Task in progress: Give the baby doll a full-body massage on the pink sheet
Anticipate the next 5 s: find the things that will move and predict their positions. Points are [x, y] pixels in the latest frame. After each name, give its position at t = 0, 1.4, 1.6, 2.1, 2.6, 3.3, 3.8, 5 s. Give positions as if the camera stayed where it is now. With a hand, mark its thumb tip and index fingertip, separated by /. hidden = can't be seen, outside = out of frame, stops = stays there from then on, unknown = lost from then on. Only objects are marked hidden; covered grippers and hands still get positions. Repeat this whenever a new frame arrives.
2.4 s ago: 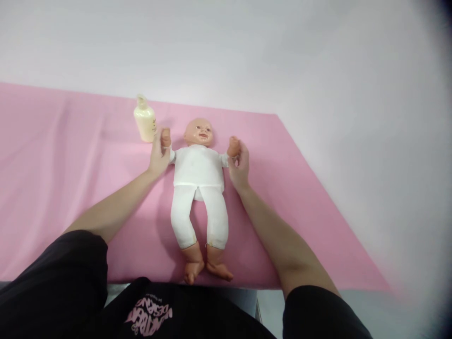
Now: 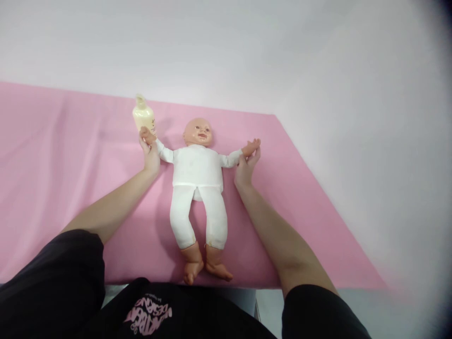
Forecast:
left hand: [151, 139]/[139, 130] [157, 139]/[150, 129] [183, 155]/[182, 141] [169, 144]/[164, 132] [154, 137]/[153, 135] [177, 150]/[174, 136] [152, 138]/[153, 136] [156, 138]/[155, 134]
right hand: [241, 155]/[258, 142] [238, 155]/[253, 142] [219, 161]/[218, 148] [229, 156]/[238, 140] [240, 154]/[254, 139] [224, 158]/[233, 142] unknown

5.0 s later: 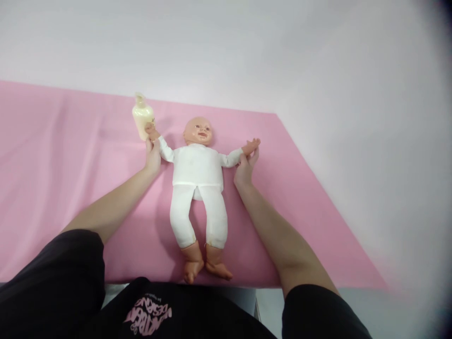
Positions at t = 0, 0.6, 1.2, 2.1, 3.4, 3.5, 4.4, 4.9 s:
left hand: [156, 137]/[155, 133] [181, 152]/[180, 137] [154, 136]/[154, 134] [148, 138]/[150, 135] [157, 139]/[151, 129] [166, 143]/[161, 130] [150, 138]/[149, 135] [184, 156]/[183, 143]
right hand: [241, 154]/[254, 141] [221, 159]/[223, 143] [243, 152]/[254, 141] [244, 155]/[252, 146] [239, 153]/[253, 138] [233, 154]/[244, 137] [243, 155]/[259, 142] [218, 161]/[213, 149]

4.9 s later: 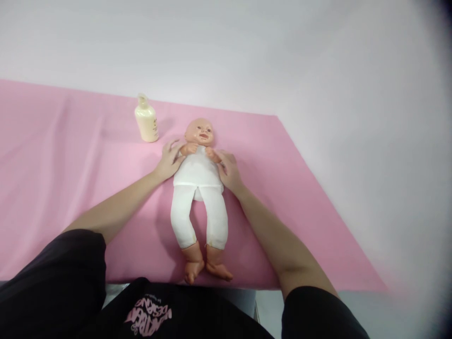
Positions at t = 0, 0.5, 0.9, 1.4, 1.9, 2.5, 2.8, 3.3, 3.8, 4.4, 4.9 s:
right hand: [219, 162]/[214, 150] [247, 156]/[259, 145] [237, 156]/[249, 140] [229, 158]/[237, 142] unknown

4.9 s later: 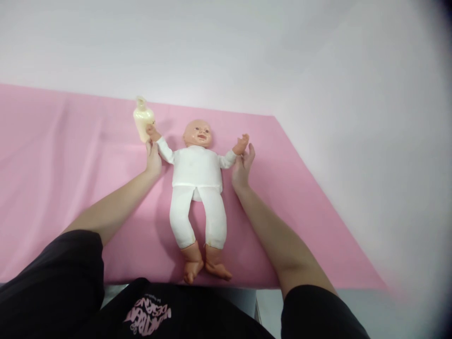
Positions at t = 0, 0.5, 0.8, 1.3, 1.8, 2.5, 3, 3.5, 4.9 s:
left hand: [153, 138]/[155, 138] [151, 139]/[155, 139] [182, 154]/[182, 143] [161, 141]/[161, 136] [152, 139]/[154, 139] [164, 143]/[165, 137] [149, 139]/[155, 139] [186, 157]/[186, 145] [186, 158]/[186, 144]
right hand: [239, 155]/[250, 142] [243, 155]/[252, 143] [220, 161]/[215, 150] [235, 155]/[243, 142] [243, 155]/[249, 144] [226, 158]/[233, 144] [241, 157]/[250, 147] [216, 163]/[215, 152] [216, 163]/[215, 151]

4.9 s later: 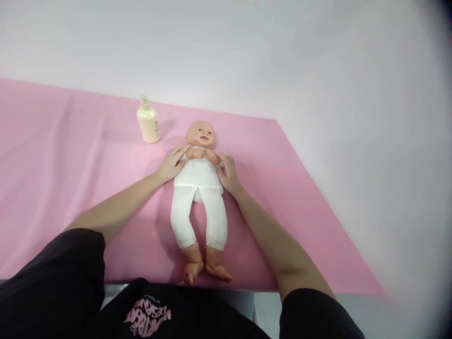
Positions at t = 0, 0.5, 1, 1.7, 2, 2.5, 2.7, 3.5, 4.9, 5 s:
left hand: [188, 158]/[188, 145] [158, 141]/[160, 137] [160, 141]/[160, 138] [169, 144]/[166, 138] [155, 139]/[157, 142] [187, 157]/[184, 145] [183, 154]/[180, 142] [174, 147]/[172, 139] [174, 149]/[171, 138] [187, 160]/[187, 147]
right hand: [218, 164]/[217, 153] [237, 158]/[246, 145] [238, 159]/[248, 145] [232, 158]/[241, 145] [243, 160]/[251, 150] [217, 164]/[217, 152] [223, 161]/[227, 148] [226, 161]/[233, 148] [229, 160]/[237, 147] [217, 166]/[217, 153]

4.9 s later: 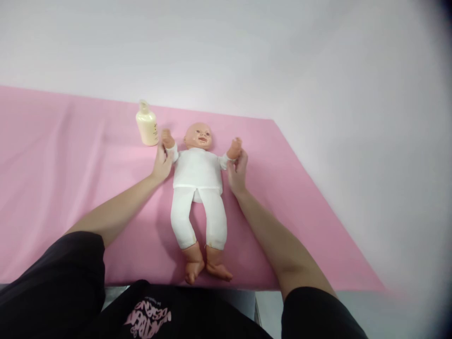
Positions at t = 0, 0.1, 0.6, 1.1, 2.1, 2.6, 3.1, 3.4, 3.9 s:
left hand: [173, 151]/[170, 140] [187, 161]/[186, 149] [178, 154]/[174, 142] [153, 146]/[153, 144] [181, 132]/[179, 127] [192, 173]/[196, 169] [178, 141]/[172, 130] [178, 138]/[172, 127] [187, 178]/[191, 174]
right hand: [228, 161]/[235, 147] [216, 166]/[216, 154] [224, 161]/[230, 148] [242, 162]/[251, 150] [222, 143]/[222, 132] [214, 177]/[203, 170] [223, 140]/[224, 137] [224, 138]/[224, 135] [214, 180]/[198, 175]

